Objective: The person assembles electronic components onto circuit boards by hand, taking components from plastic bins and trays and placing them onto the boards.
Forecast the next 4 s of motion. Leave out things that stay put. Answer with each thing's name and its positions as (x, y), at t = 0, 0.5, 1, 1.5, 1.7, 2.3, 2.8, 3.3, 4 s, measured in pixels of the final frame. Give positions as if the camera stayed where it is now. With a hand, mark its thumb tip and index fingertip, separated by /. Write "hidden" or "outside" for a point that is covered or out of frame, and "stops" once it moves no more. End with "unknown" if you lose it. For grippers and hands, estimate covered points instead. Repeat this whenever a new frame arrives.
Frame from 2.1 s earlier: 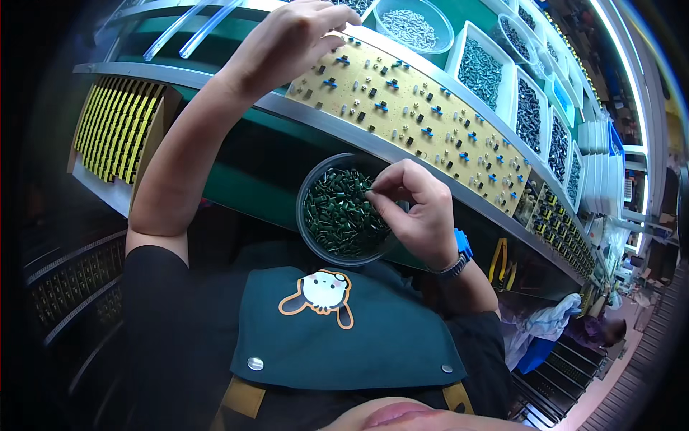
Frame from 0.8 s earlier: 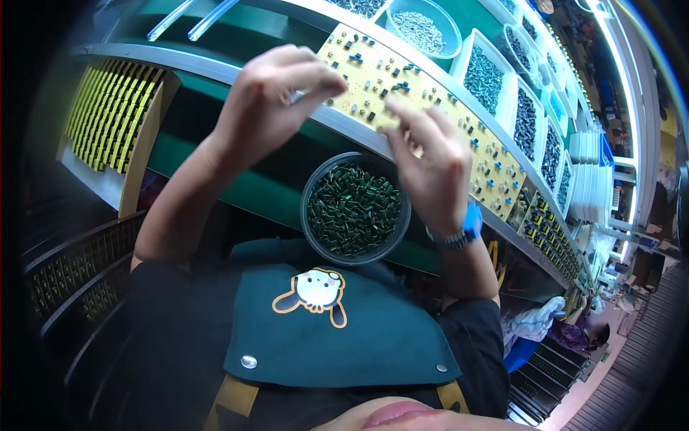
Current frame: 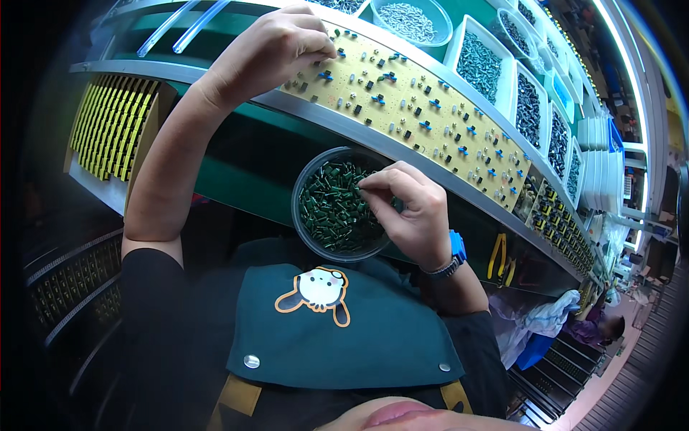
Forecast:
left hand: (326, 54)/(334, 55) (345, 216)/(343, 211) (336, 171)/(344, 167) (303, 75)/(305, 75) (302, 77)/(310, 75) (304, 84)/(316, 79) (305, 84)/(323, 75) (344, 203)/(347, 201) (382, 204)/(397, 204)
right hand: (371, 195)/(363, 189) (381, 115)/(375, 107) (373, 109)/(370, 100) (367, 210)/(363, 200) (368, 205)/(365, 197) (445, 164)/(444, 152) (487, 130)/(486, 119) (476, 117)/(473, 109) (476, 124)/(476, 115)

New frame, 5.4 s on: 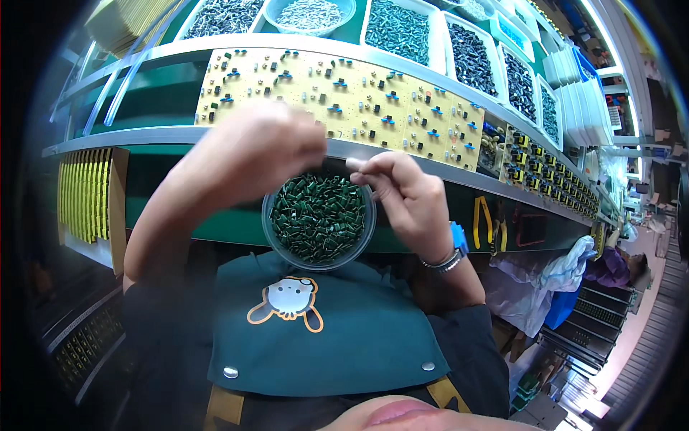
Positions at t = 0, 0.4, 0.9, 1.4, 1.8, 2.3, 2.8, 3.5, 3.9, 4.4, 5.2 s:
left hand: (299, 158)/(310, 154) (315, 214)/(323, 208) (321, 211)/(330, 205) (310, 124)/(320, 119) (314, 85)/(313, 85) (317, 103)/(326, 97) (314, 212)/(323, 206) (319, 198)/(323, 194) (308, 117)/(312, 115) (309, 118)/(315, 112) (313, 204)/(322, 204)
right hand: (367, 181)/(359, 180) (395, 108)/(387, 101) (390, 103)/(382, 97) (349, 192)/(340, 173) (337, 210)/(331, 199) (364, 189)/(357, 176) (390, 132)/(383, 125) (385, 130)/(380, 124) (339, 218)/(329, 206) (343, 213)/(335, 205) (473, 111)/(470, 104)

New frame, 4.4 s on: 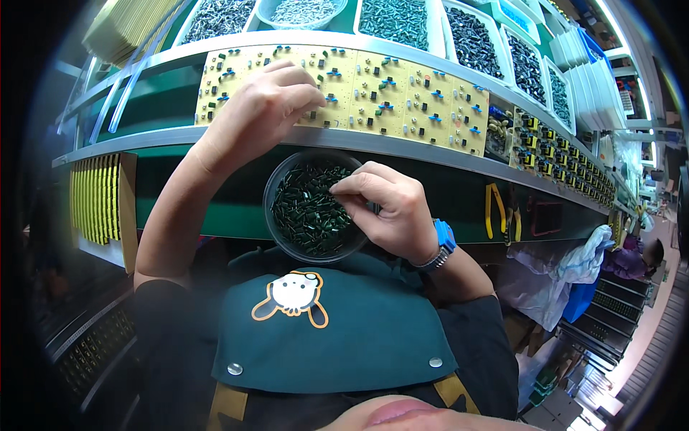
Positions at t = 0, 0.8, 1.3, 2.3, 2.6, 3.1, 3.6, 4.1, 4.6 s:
left hand: (310, 110)/(315, 104) (318, 196)/(326, 195) (336, 166)/(348, 157) (424, 71)/(432, 69) (351, 139)/(358, 135) (317, 198)/(321, 195) (352, 140)/(362, 136) (423, 92)/(427, 89) (428, 100)/(436, 98)
right hand: (348, 203)/(338, 195) (481, 96)/(477, 89) (478, 96)/(475, 87) (341, 200)/(334, 190) (415, 174)/(408, 159) (478, 118)/(475, 111) (480, 119)/(479, 112) (335, 212)/(331, 203) (385, 198)/(375, 187)

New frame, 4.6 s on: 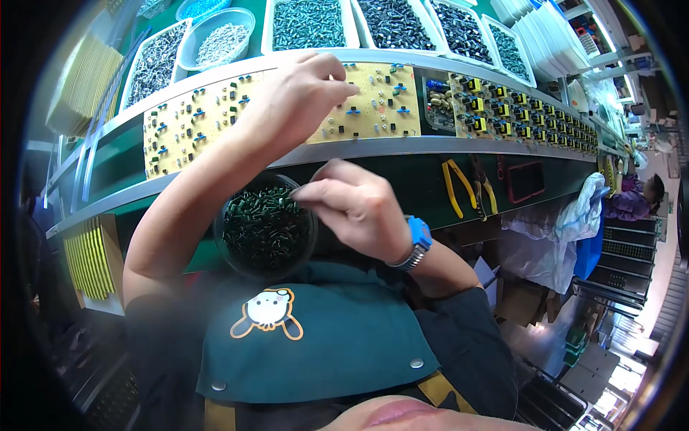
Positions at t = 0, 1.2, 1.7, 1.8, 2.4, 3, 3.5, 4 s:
round clear bowl of green components: (266, 225) (266, 225) (266, 228) (267, 228) (265, 228) (262, 21) outside outside
left hand: (339, 94)/(347, 89) (293, 166)/(298, 162) (341, 116)/(345, 113) (341, 117)/(345, 114) (342, 119)/(354, 109) (226, 243)/(223, 233) (234, 232)/(229, 224) (236, 234)/(231, 226)
right hand: (315, 204)/(298, 196) (405, 120)/(401, 108) (305, 226)/(314, 217) (305, 223)/(315, 218) (312, 214)/(322, 218) (359, 27)/(361, 38) outside (285, 47)/(301, 50)

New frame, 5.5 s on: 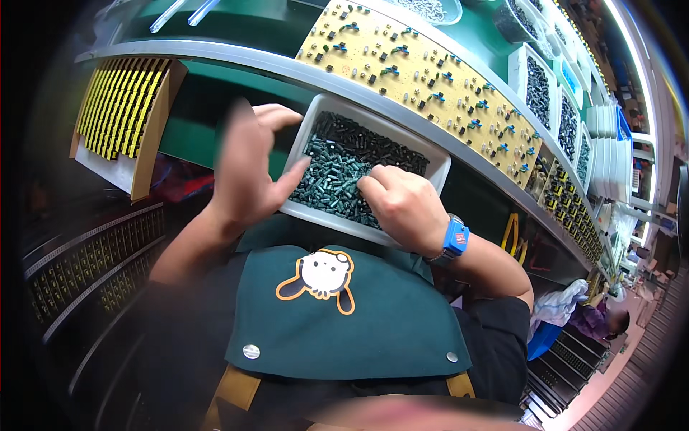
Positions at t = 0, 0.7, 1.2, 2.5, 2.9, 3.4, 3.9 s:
left hand: (295, 136)/(289, 142) (355, 175)/(349, 174) (355, 170)/(360, 166) (313, 26)/(318, 21) (329, 12)/(322, 14) (329, 10)/(319, 15) (340, 11)/(329, 8)
right hand: (371, 196)/(373, 184) (417, 113)/(403, 109) (407, 35)/(406, 35) (395, 36)/(399, 34) (371, 197)/(368, 187) (376, 178)/(361, 167) (386, 157)/(373, 144)

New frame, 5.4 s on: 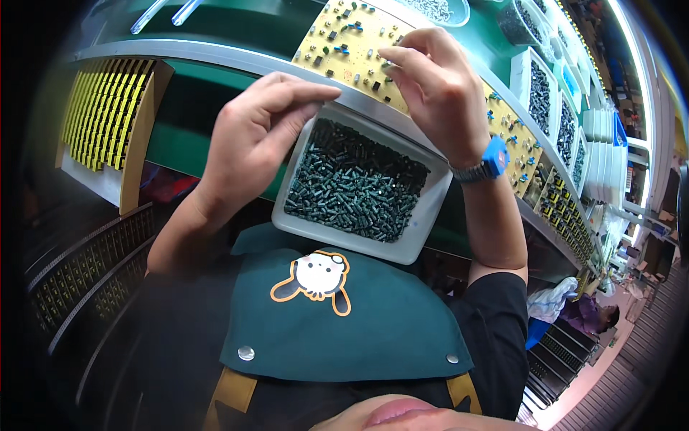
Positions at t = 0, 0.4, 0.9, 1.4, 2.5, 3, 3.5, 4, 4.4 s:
left hand: (316, 119)/(332, 102) (321, 86)/(330, 84) (315, 39)/(319, 32) (314, 30)/(319, 27) (340, 205)/(338, 199) (342, 187)/(358, 179) (323, 134)/(331, 113) (293, 66)/(301, 59) (301, 63)/(304, 60)
right hand: (388, 84)/(384, 75) (331, 188)/(323, 159) (369, 202)/(364, 195) (388, 188)/(378, 178) (406, 113)/(403, 103) (385, 90)/(378, 86) (389, 97)/(383, 90) (391, 200)/(386, 192) (404, 188)/(395, 176)

